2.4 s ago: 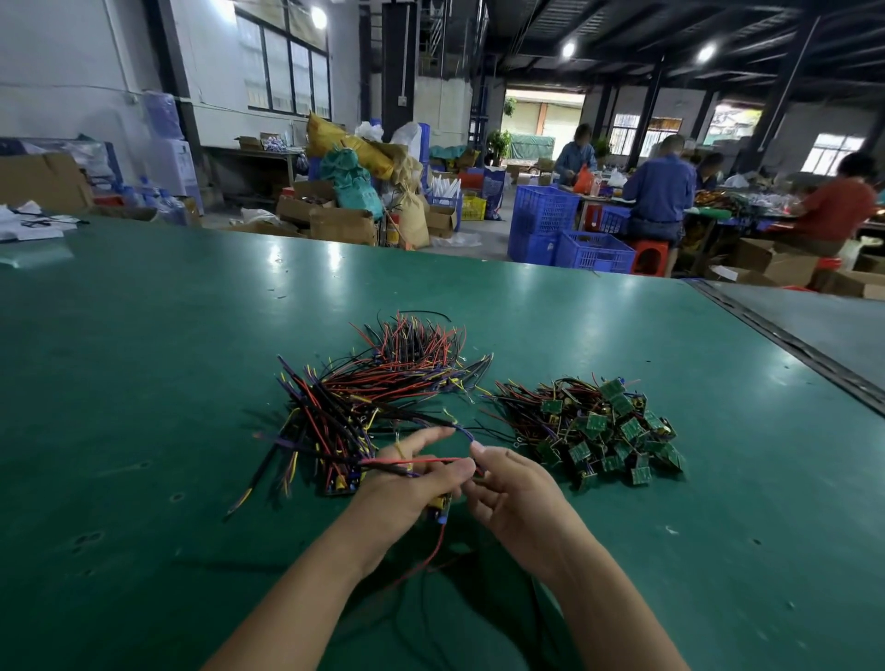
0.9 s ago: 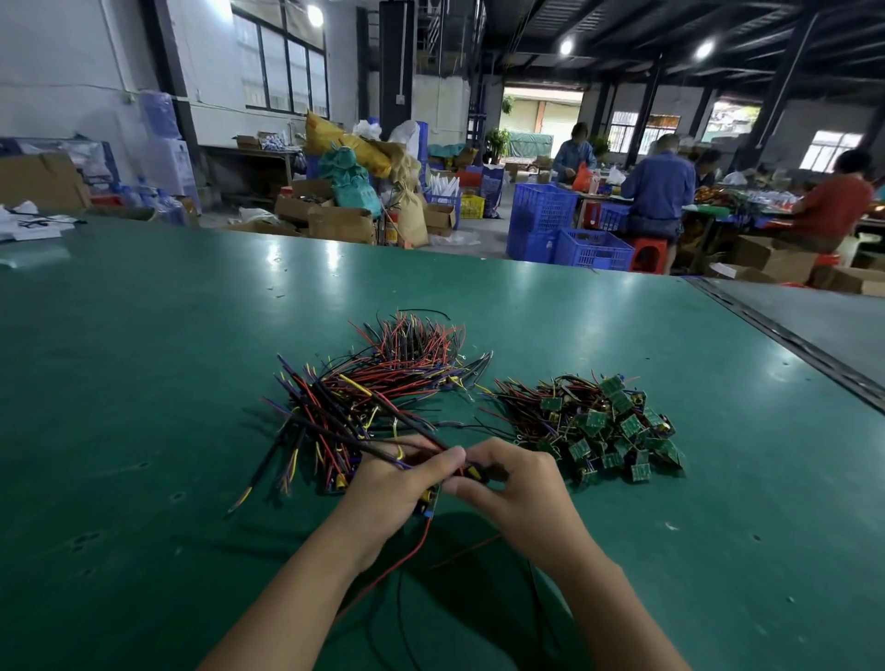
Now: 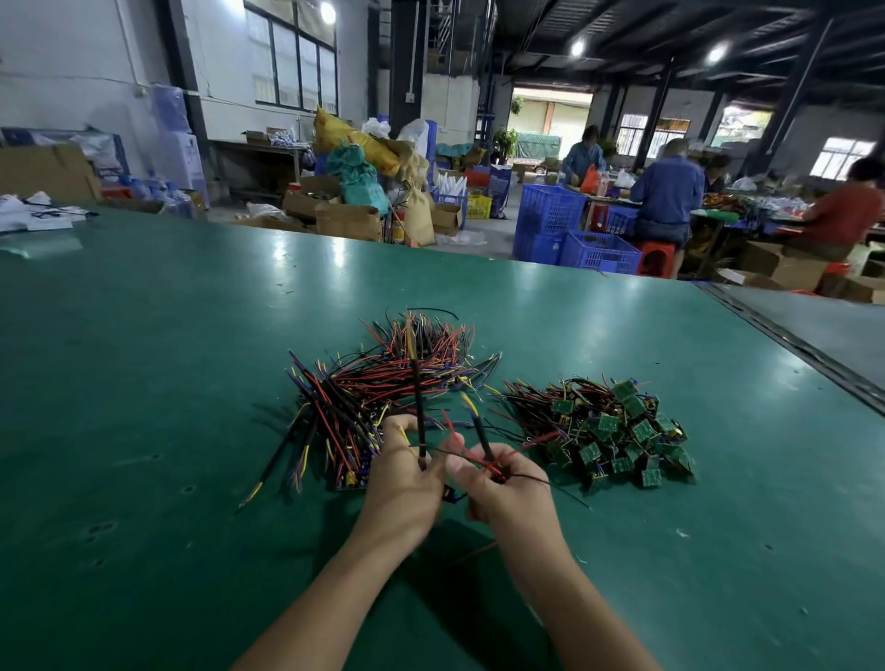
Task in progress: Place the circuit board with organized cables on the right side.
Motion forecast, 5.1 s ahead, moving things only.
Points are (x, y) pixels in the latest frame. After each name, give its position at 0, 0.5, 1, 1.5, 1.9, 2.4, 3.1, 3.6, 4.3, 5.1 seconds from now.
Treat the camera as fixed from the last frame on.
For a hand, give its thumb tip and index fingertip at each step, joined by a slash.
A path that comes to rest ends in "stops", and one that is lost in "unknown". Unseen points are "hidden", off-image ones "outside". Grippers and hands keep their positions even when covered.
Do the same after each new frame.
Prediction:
small bundle of wired circuit boards: (451, 463) (481, 460) (516, 457) (473, 485) (462, 460) (412, 450) (391, 441) (387, 441) (424, 454) (432, 452)
left hand: (453, 440)/(424, 423) (473, 452)/(482, 444) (475, 456)/(501, 473) (495, 536)/(502, 497) (436, 434)/(450, 447) (415, 412)/(430, 431) (384, 396)/(396, 416) (413, 406)/(392, 436) (447, 426)/(455, 439) (445, 421)/(462, 415)
right hand: (444, 466)/(460, 464) (462, 449)/(468, 450) (502, 432)/(496, 450) (449, 467)/(451, 469) (516, 428)/(500, 413) (479, 496)/(440, 433) (489, 504)/(491, 479) (523, 431)/(531, 423) (446, 471)/(458, 436) (442, 458)/(422, 448)

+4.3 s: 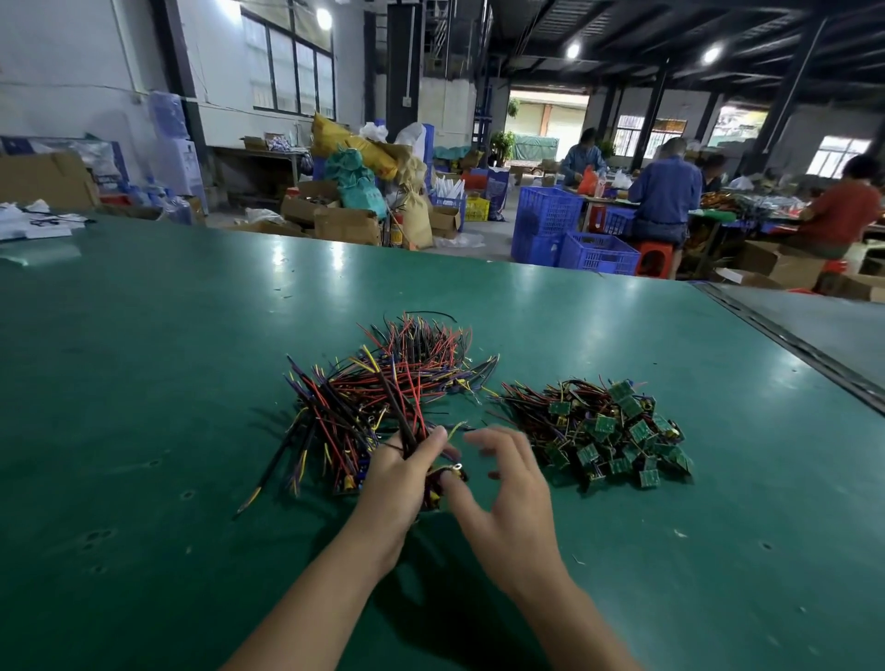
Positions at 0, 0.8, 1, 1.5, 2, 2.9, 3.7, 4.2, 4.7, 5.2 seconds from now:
small bundle of wired circuit boards: (422, 457) (429, 455) (426, 455) (415, 458) (406, 456) (502, 395) (578, 402) hidden hidden hidden
left hand: (444, 429)/(452, 441) (442, 424)/(459, 418) (435, 428)/(461, 426) (417, 412)/(455, 421) (398, 404)/(425, 427) (388, 404)/(437, 428) (396, 407)/(438, 433) (327, 406)/(354, 428) (370, 432)/(318, 428) (376, 434)/(321, 438)
right hand: (444, 474)/(455, 439) (439, 461)/(420, 451) (431, 472)/(447, 425) (403, 507)/(425, 429) (400, 489)/(398, 444) (512, 420)/(513, 392) (551, 425)/(562, 414) (524, 422)/(531, 411) (420, 471)/(400, 481) (485, 425)/(482, 393)

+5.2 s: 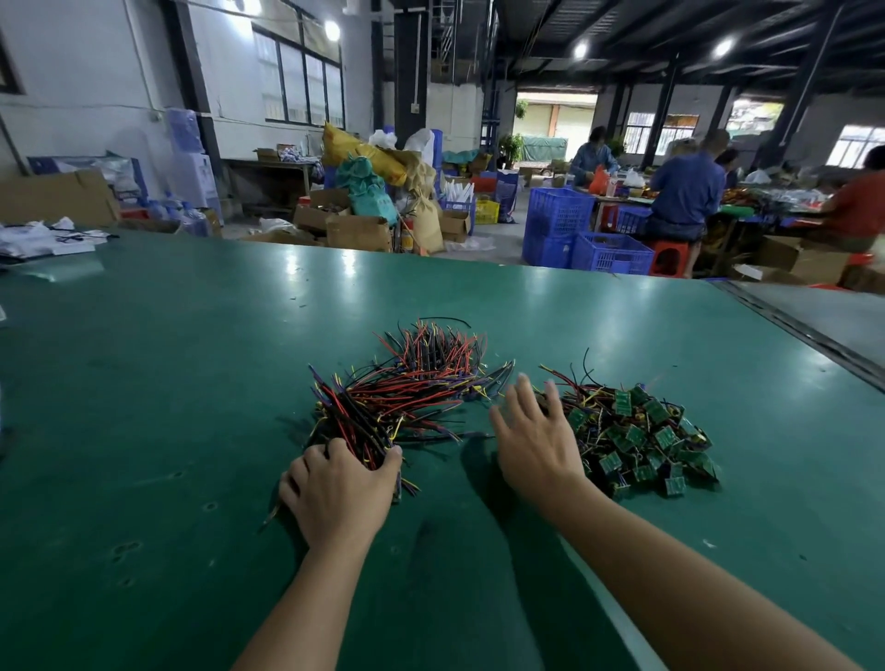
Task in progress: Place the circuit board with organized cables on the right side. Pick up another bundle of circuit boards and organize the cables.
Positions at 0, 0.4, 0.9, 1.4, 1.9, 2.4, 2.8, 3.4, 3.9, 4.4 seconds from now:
pile of green circuit boards: (629, 439) (629, 436) (697, 441) (725, 446) stops
large bundle of joined wired circuit boards: (361, 443) (362, 441) (361, 442) (367, 428) (389, 420) (463, 465) (483, 456) (481, 460) (481, 458) (473, 462)
left hand: (394, 444)/(340, 448) (394, 443)/(343, 452) (393, 442)/(349, 460) (382, 428)/(373, 461) (384, 407)/(393, 426) (446, 440)/(463, 465) (498, 487)/(492, 459) (507, 491)/(499, 472) (508, 489)/(496, 477) (505, 496)/(505, 482)
right hand: (504, 433)/(499, 400) (534, 418)/(542, 407) (607, 417)/(610, 409) (528, 437)/(519, 414) (454, 450)/(436, 467) (458, 494)/(449, 476) (498, 476)/(485, 456) (550, 449)/(518, 458) (502, 470)/(497, 484) (502, 478)/(491, 484)

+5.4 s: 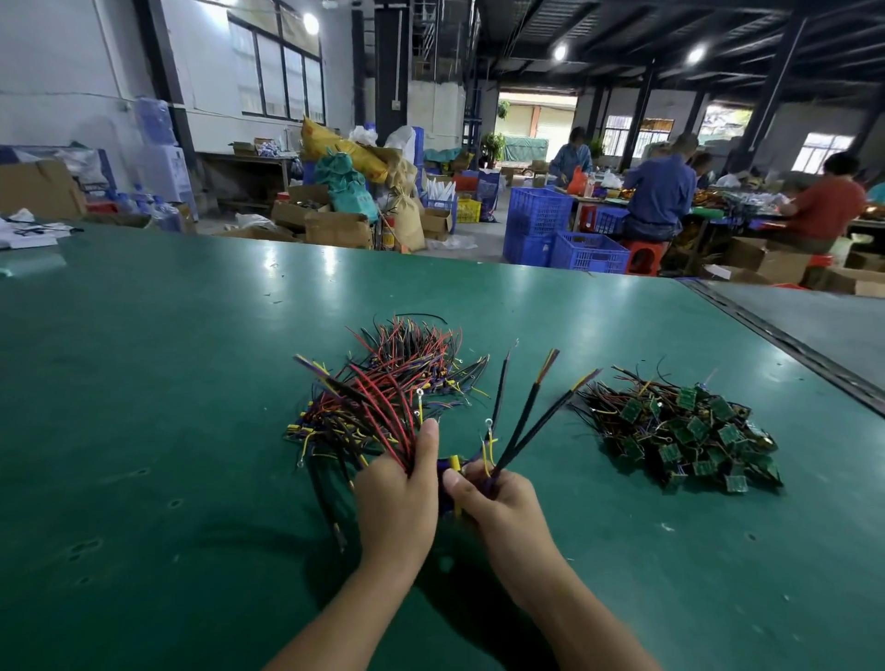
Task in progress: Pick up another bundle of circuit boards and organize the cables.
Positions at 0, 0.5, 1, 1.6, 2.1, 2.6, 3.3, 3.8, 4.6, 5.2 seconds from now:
large bundle of joined wired circuit boards: (405, 445) (388, 447) (395, 451) (379, 443) (371, 453) stops
small bundle of wired circuit boards: (466, 476) (459, 482) (467, 478) (518, 452) (504, 480) (489, 469) (472, 472) (471, 485) stops
left hand: (426, 419)/(437, 478) (414, 427)/(415, 487) (420, 420)/(430, 482) (384, 437)/(371, 459) (389, 409)/(398, 415) (460, 490)/(472, 449) (473, 482)/(467, 465) (476, 491)/(469, 478) (461, 482)/(460, 474) (488, 496)/(487, 485)
right hand: (440, 476)/(444, 497) (439, 480)/(435, 492) (450, 470)/(447, 483) (511, 441)/(512, 453) (481, 477)/(470, 446) (484, 472)/(484, 440) (476, 471)/(478, 469) (475, 483)/(468, 469) (478, 476)/(469, 475) (476, 475)/(470, 476)

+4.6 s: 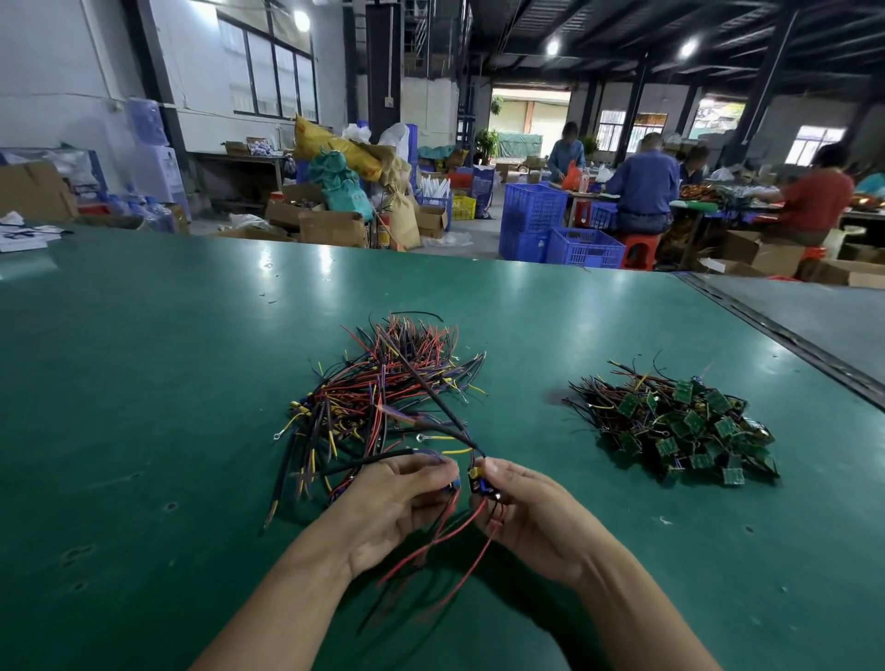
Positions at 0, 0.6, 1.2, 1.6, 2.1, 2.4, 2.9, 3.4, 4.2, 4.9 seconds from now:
small bundle of wired circuit boards: (466, 481) (465, 484) (468, 486) (465, 486) (464, 483) (458, 472) (466, 478) (459, 485) (450, 492) (453, 499)
left hand: (457, 479)/(456, 471) (484, 493)/(483, 482) (485, 497)/(486, 488) (481, 494)/(482, 485) (470, 481)/(477, 471) (458, 489)/(452, 488) (478, 478)/(461, 453) (462, 459)/(460, 454) (435, 438)/(437, 443) (418, 441)/(423, 446)
right hand: (475, 473)/(466, 472) (472, 472)/(466, 473) (472, 483)/(472, 487) (476, 484)/(468, 466) (478, 473)/(466, 456) (515, 442)/(508, 444) (505, 453)/(500, 445) (478, 476)/(462, 454) (499, 479)/(492, 467) (485, 511)/(493, 502)

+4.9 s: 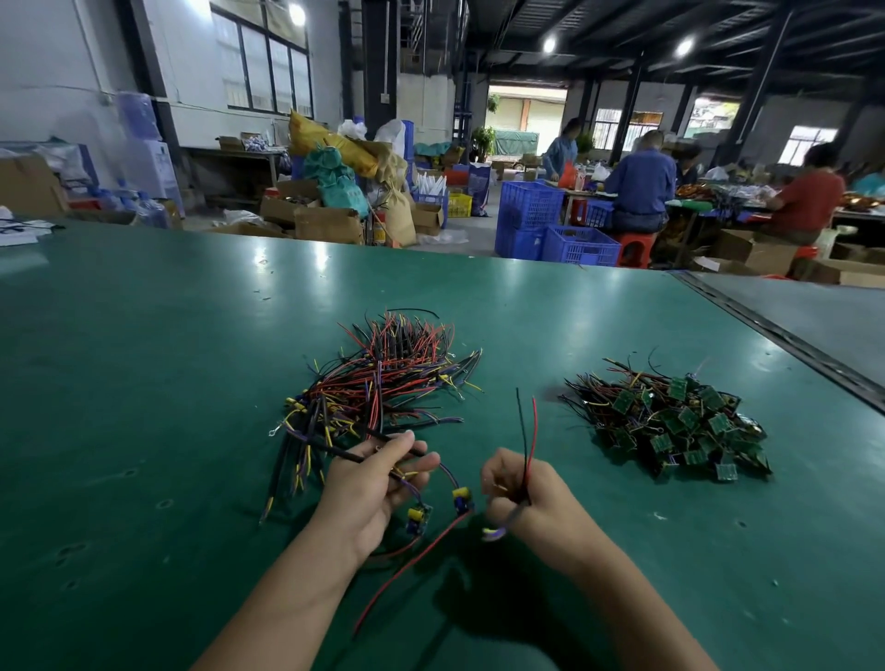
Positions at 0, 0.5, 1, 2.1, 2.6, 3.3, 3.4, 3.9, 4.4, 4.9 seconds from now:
small bundle of wired circuit boards: (449, 495) (449, 483) (453, 474) (467, 490) (463, 489) (474, 488) (475, 489) (483, 506) (474, 496) (472, 482)
left hand: (414, 437)/(419, 443) (399, 414)/(417, 425) (434, 427)/(443, 427) (472, 484)/(486, 460) (455, 483)/(463, 450) (488, 472)/(475, 497) (490, 481)/(464, 501) (507, 513)/(504, 505) (493, 488)/(498, 495) (492, 469)/(489, 459)
right hand: (482, 507)/(489, 498) (473, 464)/(483, 483) (479, 452)/(464, 466) (474, 459)/(462, 483) (469, 464)/(448, 452) (481, 443)/(481, 467) (479, 445)/(478, 471) (496, 426)/(485, 457) (510, 419)/(484, 451) (469, 436)/(449, 472)

